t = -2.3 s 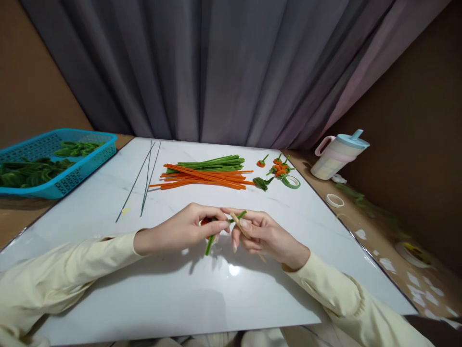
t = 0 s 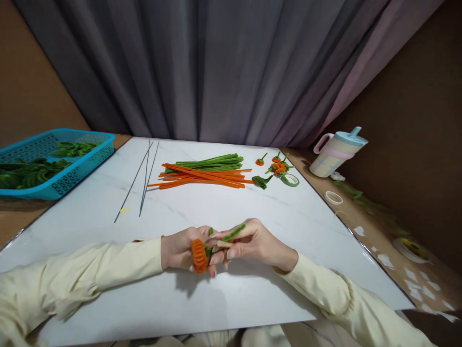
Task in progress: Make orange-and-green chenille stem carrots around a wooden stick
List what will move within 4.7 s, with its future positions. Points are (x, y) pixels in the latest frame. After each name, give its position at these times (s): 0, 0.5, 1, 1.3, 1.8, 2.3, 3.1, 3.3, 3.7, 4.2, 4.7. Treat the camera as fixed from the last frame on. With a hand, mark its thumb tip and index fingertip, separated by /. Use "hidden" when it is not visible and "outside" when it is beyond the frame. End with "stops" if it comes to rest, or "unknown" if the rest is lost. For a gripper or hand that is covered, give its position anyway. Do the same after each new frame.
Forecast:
wooden stick: (227, 245) (224, 242) (227, 234) (233, 213) (231, 212) (236, 209) (242, 225) (241, 213) (240, 225) (237, 224) (239, 227)
orange-and-green chenille carrot: (206, 253) (204, 251) (205, 251) (221, 232) (219, 224) (221, 220) (222, 229) (219, 215) (227, 222) (228, 230) (221, 228)
left hand: (214, 246)/(219, 252) (218, 241)/(222, 250) (215, 245)/(213, 250) (216, 211)/(231, 224) (227, 230)/(226, 220) (221, 219)/(223, 222) (226, 223)/(224, 230) (222, 203)/(221, 222) (222, 216)/(220, 233) (222, 225)/(225, 238) (227, 222)/(226, 236)
right hand: (228, 257)/(212, 241) (223, 250)/(207, 247) (226, 238)/(220, 255) (234, 218)/(230, 233) (232, 214)/(232, 231) (235, 211)/(234, 220) (244, 227)/(237, 228) (240, 218)/(234, 210) (235, 219)/(233, 222) (235, 227)/(231, 231) (237, 228)/(232, 233)

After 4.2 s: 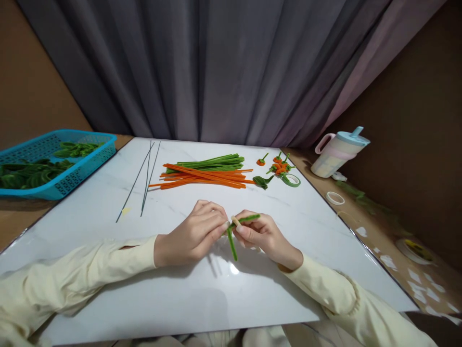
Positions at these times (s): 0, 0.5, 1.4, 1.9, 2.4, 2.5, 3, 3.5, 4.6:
wooden stick: (238, 224) (240, 227) (252, 232) (250, 229) (248, 235) (248, 237) (232, 233) (229, 231) (250, 233)
orange-and-green chenille carrot: (229, 229) (221, 228) (219, 234) (219, 227) (219, 230) (219, 230) (217, 218) (218, 220) (218, 223)
left hand: (223, 225)/(226, 238) (228, 222)/(227, 235) (219, 230)/(218, 244) (222, 220)/(220, 234) (223, 223)/(212, 233) (225, 223)/(214, 234) (220, 207)/(219, 221) (218, 208)/(220, 221) (220, 211)/(215, 229)
right hand: (236, 227)/(232, 231) (238, 228)/(233, 233) (234, 244)/(227, 239) (241, 231)/(229, 230) (236, 239)/(228, 238) (237, 241)/(228, 241) (232, 234)/(229, 230) (231, 231)/(228, 232) (239, 237)/(226, 238)

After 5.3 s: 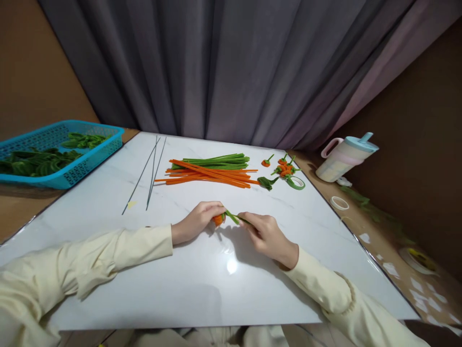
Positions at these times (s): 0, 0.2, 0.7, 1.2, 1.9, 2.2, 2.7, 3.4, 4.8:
wooden stick: (245, 222) (261, 223) (251, 213) (268, 228) (257, 213) (249, 222) (248, 225) (265, 251) (275, 256)
orange-and-green chenille carrot: (223, 217) (222, 217) (223, 222) (225, 222) (229, 219) (230, 229) (232, 233) (237, 245) (233, 229)
left hand: (228, 208)/(222, 220) (227, 206)/(221, 219) (229, 209)/(219, 224) (230, 208)/(223, 226) (234, 222)/(230, 216) (235, 220)/(234, 221) (237, 239)/(233, 230) (227, 255)/(237, 260) (231, 234)/(240, 238)
right hand: (241, 222)/(239, 226) (233, 233)/(239, 218) (245, 213)/(247, 227) (245, 211)/(252, 225) (241, 213)/(241, 217) (237, 223)/(239, 220) (237, 229)/(243, 221) (246, 242)/(241, 225) (243, 227)/(247, 241)

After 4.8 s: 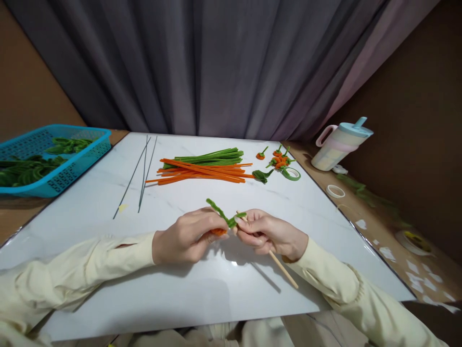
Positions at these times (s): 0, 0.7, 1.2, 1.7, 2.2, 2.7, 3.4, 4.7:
wooden stick: (268, 251) (266, 245) (247, 227) (262, 226) (258, 223) (257, 222) (243, 216) (272, 239)
orange-and-green chenille carrot: (224, 227) (228, 228) (223, 219) (220, 224) (224, 229) (224, 224) (214, 225) (212, 222)
left hand: (222, 231)/(231, 235) (222, 235)/(242, 231) (221, 219)/(226, 223) (230, 221)/(222, 229) (227, 237)/(226, 234) (222, 221)/(224, 229) (226, 213)/(217, 225) (223, 214)/(213, 224)
right hand: (234, 223)/(240, 237) (238, 233)/(243, 235) (242, 230)/(241, 235) (239, 231)/(231, 228) (241, 226)/(236, 230) (237, 222)/(227, 217) (232, 217)/(227, 219) (243, 221)/(237, 215)

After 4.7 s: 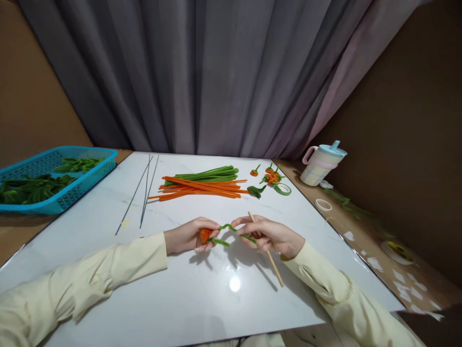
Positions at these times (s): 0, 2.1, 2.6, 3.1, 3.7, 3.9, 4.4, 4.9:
wooden stick: (266, 250) hidden hidden hidden (240, 211) (237, 216) (230, 212) (230, 206)
orange-and-green chenille carrot: (211, 235) hidden hidden (206, 233) (202, 185) (207, 193) (206, 192) (190, 204)

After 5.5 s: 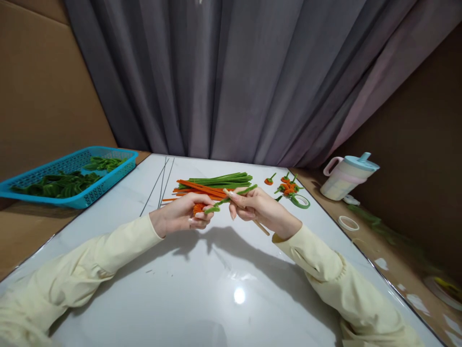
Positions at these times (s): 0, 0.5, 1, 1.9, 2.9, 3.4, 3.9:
wooden stick: (248, 212) (244, 210) (229, 218) (232, 203) (246, 254) (244, 258) (247, 261)
orange-and-green chenille carrot: (204, 208) (203, 206) (203, 216) (205, 209) (216, 236) (216, 238) (217, 240)
left hand: (214, 205)/(203, 209) (213, 204)/(202, 207) (216, 216)/(201, 217) (217, 200)/(206, 209) (213, 238)/(207, 243) (214, 242)/(210, 243) (212, 243)/(207, 247)
right hand: (229, 193)/(234, 212) (228, 197)/(224, 199) (228, 221)/(224, 216) (232, 201)/(229, 213) (219, 237)/(224, 244) (220, 236)/(220, 245) (223, 238)/(224, 249)

